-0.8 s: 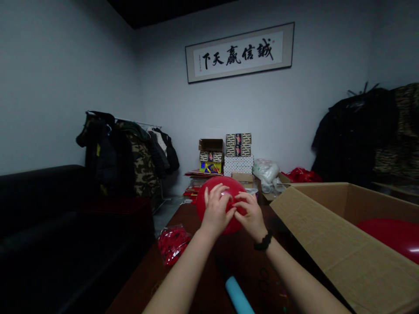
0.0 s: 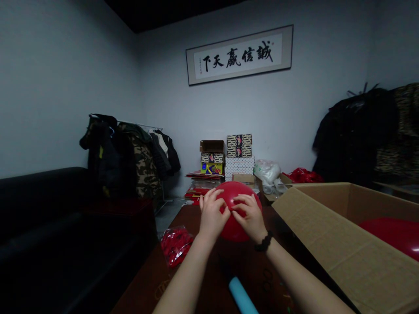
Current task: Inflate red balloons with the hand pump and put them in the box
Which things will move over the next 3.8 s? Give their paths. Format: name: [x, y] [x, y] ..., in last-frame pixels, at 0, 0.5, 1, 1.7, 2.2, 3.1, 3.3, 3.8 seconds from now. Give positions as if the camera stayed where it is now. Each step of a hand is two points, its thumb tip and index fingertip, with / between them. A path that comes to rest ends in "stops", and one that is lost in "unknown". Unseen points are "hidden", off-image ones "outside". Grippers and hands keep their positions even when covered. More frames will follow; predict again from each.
large inflated red balloon: [236, 210] [231, 231] [233, 213] [248, 179] [295, 172] [337, 185] [336, 181] [346, 191]
left hand: [226, 207]/[228, 209] [229, 207]/[230, 209] [231, 211]/[235, 209] [275, 212]/[277, 209] [335, 214]/[348, 199] [360, 204]/[365, 175] [356, 203]/[362, 179] [346, 204]/[352, 180]
right hand: [233, 210]/[232, 210] [233, 211]/[230, 210] [237, 211]/[233, 206] [278, 207]/[273, 205] [363, 211]/[354, 206] outside outside [413, 207]/[414, 189]

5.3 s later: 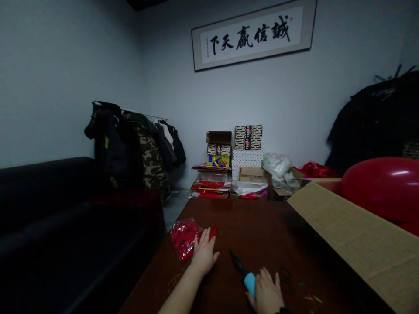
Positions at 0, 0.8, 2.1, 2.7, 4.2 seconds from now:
small red balloon: [213, 232] [221, 230] [219, 260] [225, 258] [241, 245]
blue and black hand pump: [249, 281] [248, 253] outside outside [274, 299]
left hand: [217, 254]/[215, 237] [219, 229]/[221, 230] [240, 283]/[245, 279] [243, 287]/[250, 285] [242, 239]/[253, 243]
right hand: [250, 292]/[256, 275] [248, 261]/[254, 252] outside outside/[274, 310] [269, 300]/[272, 287]

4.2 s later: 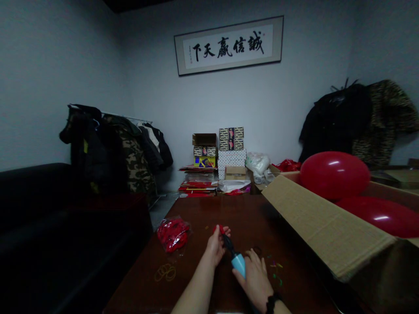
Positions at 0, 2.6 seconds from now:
blue and black hand pump: [239, 263] [231, 272]
left hand: [219, 225]/[228, 228] [220, 230]/[221, 236]
right hand: [238, 268]/[242, 259] [230, 275]/[236, 275]

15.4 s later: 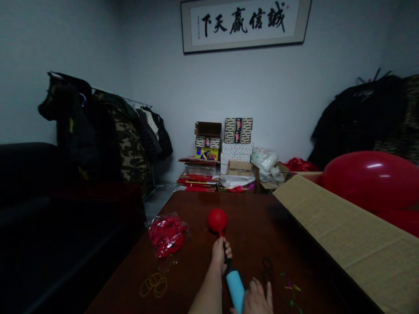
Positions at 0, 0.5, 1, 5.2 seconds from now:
blue and black hand pump: [235, 287] [234, 287] [234, 277] [234, 281]

